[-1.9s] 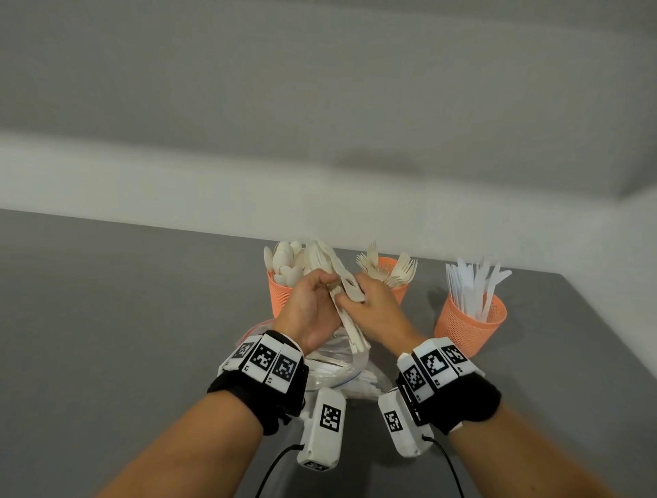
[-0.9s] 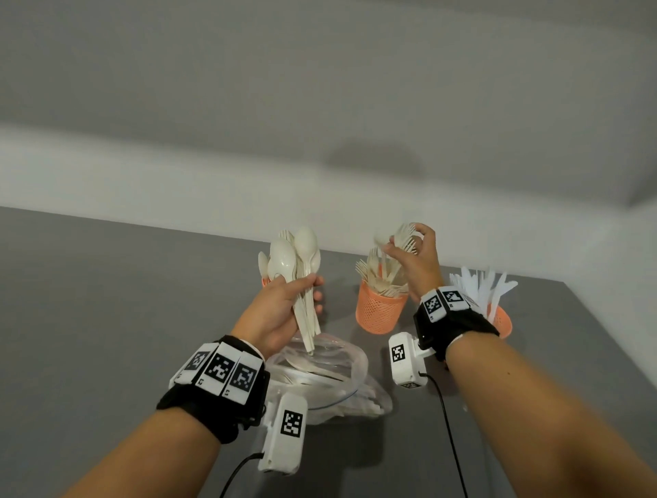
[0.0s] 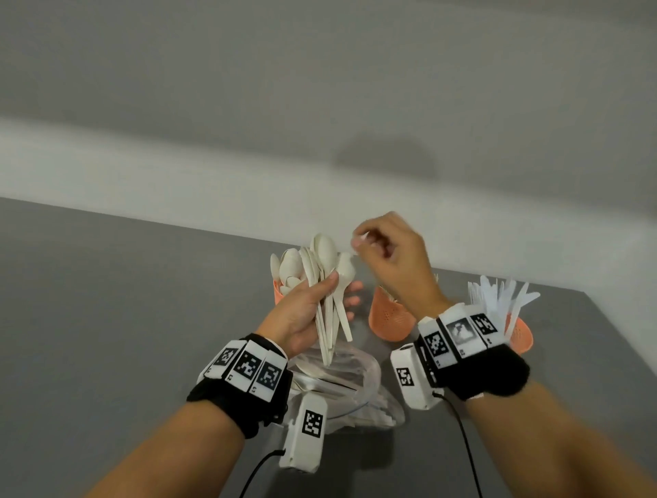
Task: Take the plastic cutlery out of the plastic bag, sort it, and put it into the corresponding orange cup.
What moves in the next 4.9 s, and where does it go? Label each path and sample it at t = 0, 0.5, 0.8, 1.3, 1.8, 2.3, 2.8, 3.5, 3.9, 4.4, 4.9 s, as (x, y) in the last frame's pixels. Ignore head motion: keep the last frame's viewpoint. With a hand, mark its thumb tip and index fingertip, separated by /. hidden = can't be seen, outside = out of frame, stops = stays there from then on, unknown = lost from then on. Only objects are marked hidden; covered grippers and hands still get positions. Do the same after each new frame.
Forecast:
clear plastic zip bag: (341, 389) (341, 389) (341, 389) (341, 389) (341, 389) (341, 389) (341, 389) (341, 389) (341, 389) (341, 389) (311, 388)
bunch of cream plastic spoons: (326, 292) (326, 294) (319, 290) (326, 293) (332, 298) (323, 287) (316, 288) (322, 270) (374, 232) (304, 273) hidden
single cream plastic fork: hidden hidden (331, 271) (339, 279) (397, 257) (459, 233) (399, 269) hidden hidden hidden hidden
left hand: (339, 272)/(355, 273) (328, 266)/(350, 274) (334, 274)/(348, 262) (344, 278)/(354, 268) (355, 285)/(356, 277) (343, 265)/(348, 269) (336, 268)/(340, 273) (342, 252)/(350, 260) (309, 276)/(275, 241) (302, 277)/(279, 244) (279, 332)/(277, 352)
right hand: (356, 240)/(355, 235) (328, 291)/(331, 276) (334, 278)/(332, 274) (345, 279)/(341, 244) (356, 256)/(348, 269) (483, 208)/(481, 193) (396, 264)/(391, 251) (313, 299)/(315, 255) (349, 237)/(354, 228) (309, 235)/(324, 223) (307, 345)/(306, 344)

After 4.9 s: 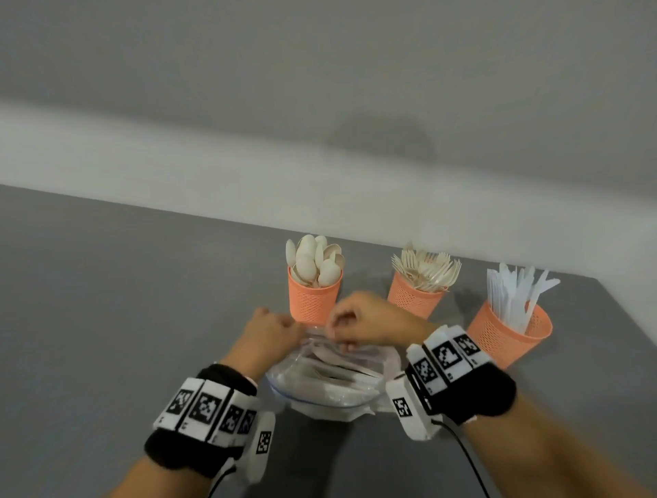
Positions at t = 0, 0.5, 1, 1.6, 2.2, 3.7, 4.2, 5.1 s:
clear plastic zip bag: (333, 376) (332, 383) (342, 397) (350, 372) (342, 378) (420, 417) stops
bunch of mixed plastic cutlery: hidden (331, 365) (355, 365) (391, 350) (442, 303) (402, 311) (421, 312) (417, 303)
bunch of white plastic knives: hidden hidden hidden hidden hidden (426, 326) (449, 325) (557, 259)
left hand: (298, 321)/(296, 341) (299, 373)/(323, 338) (317, 348)/(333, 340) (319, 339)/(331, 323) (317, 346)/(310, 340) (424, 305)/(434, 309) (439, 306)/(449, 304) (444, 308)/(449, 304)
right hand: (329, 334)/(327, 333) (341, 396)/(330, 342) (338, 391)/(337, 347) (361, 368)/(362, 330) (413, 283)/(425, 293) (427, 294)/(410, 290) (435, 312)/(425, 293) (549, 269)/(538, 262)

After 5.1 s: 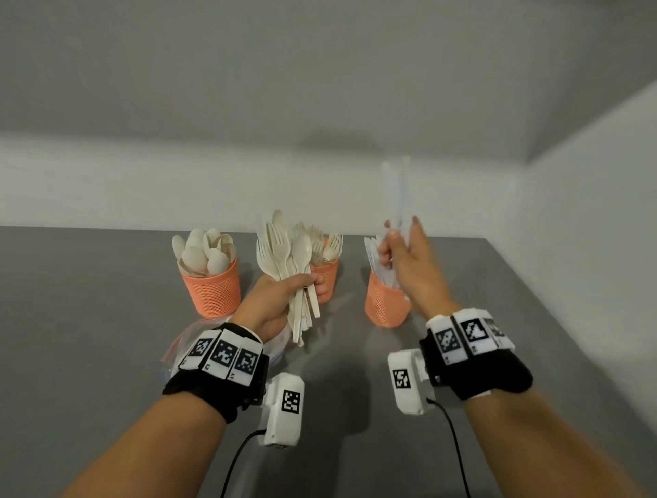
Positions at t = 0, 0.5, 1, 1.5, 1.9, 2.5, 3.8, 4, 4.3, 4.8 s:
bunch of mixed plastic cutlery: (291, 275) (296, 283) (282, 290) (260, 282) (239, 271) (236, 274) (267, 283) (266, 277) (284, 279) (284, 279)
bunch of white plastic knives: (397, 218) (398, 259) hidden hidden hidden hidden hidden hidden hidden hidden
bunch of white plastic knives: hidden hidden hidden hidden hidden (260, 262) (305, 271) (361, 241) (430, 234) hidden
left hand: (316, 276)/(319, 272) (322, 282)/(324, 282) (314, 307)/(315, 295) (285, 310)/(289, 300) (260, 268)/(284, 260) (259, 271)/(281, 263) (286, 265)/(306, 271) (289, 261)/(294, 271) (307, 269)/(313, 270) (310, 281)/(311, 275)
right hand: (393, 227)/(384, 223) (401, 239)/(408, 230) (271, 285)/(272, 290) (247, 279)/(246, 271) (236, 258)/(255, 241) (254, 256)/(259, 262) (292, 263)/(286, 263) (356, 230)/(351, 227) (419, 226)/(420, 219) (321, 246)/(317, 241)

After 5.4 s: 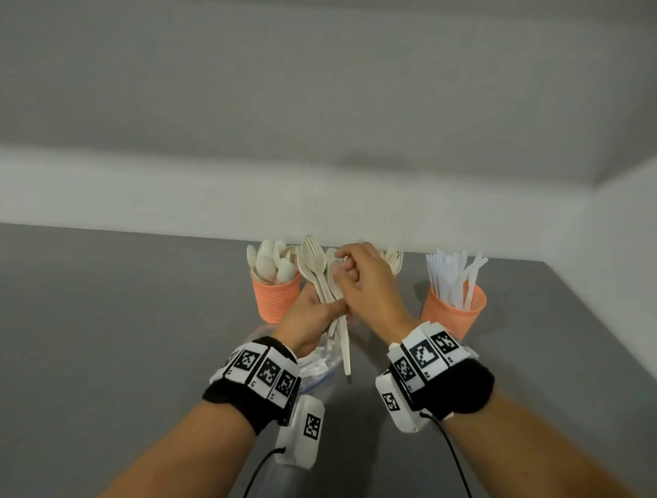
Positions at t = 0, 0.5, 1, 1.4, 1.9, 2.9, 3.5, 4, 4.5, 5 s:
bunch of mixed plastic cutlery: (325, 292) (311, 285) (301, 282) (291, 284) (292, 278) (298, 281) (289, 267) (292, 270) (281, 255) (284, 252)
bunch of cream plastic forks: hidden (313, 268) (338, 254) (341, 272) (310, 260) (345, 267) (312, 253) (353, 225) (406, 208) (389, 242)
left hand: (353, 306)/(362, 279) (336, 305)/(321, 258) (334, 298)/(321, 266) (316, 281)/(312, 281) (317, 290)/(306, 262) (321, 282)/(319, 281) (307, 283)/(301, 263) (303, 281)/(300, 276) (296, 255)/(304, 261) (299, 253)/(307, 260)
right hand: (333, 266)/(335, 251) (305, 267)/(308, 262) (329, 234)/(313, 259) (309, 258)/(312, 261) (296, 265)/(295, 258) (328, 229)/(329, 234) (286, 260)/(301, 254) (352, 207)/(341, 207) (404, 194)/(400, 187) (382, 223)/(381, 232)

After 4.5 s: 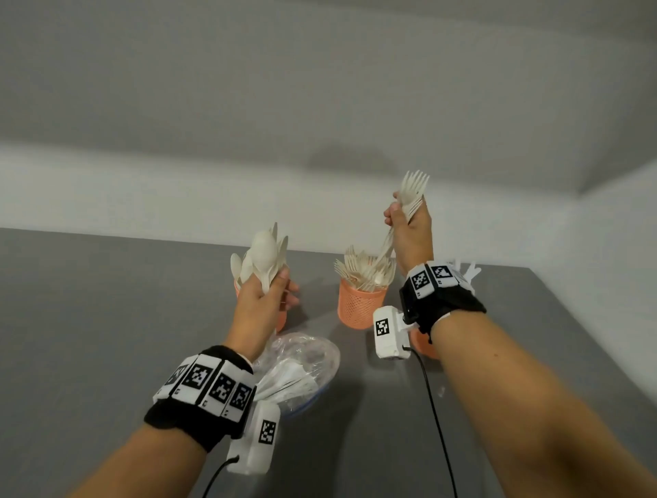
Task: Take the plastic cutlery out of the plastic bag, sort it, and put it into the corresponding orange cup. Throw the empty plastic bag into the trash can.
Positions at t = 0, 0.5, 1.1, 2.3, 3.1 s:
bunch of mixed plastic cutlery: (268, 267) (271, 264) (278, 271) (288, 239) (274, 276)
bunch of cream plastic forks: (401, 218) (382, 252) (361, 268) hidden hidden
left hand: (284, 267)/(293, 272) (288, 264)/(296, 272) (299, 266)/(301, 279) (276, 304)/(249, 264) (279, 303)/(256, 266)
right hand: (398, 203)/(394, 195) (374, 231)/(373, 241) (352, 232)/(357, 223) (260, 244)/(284, 217) (287, 253)/(282, 245)

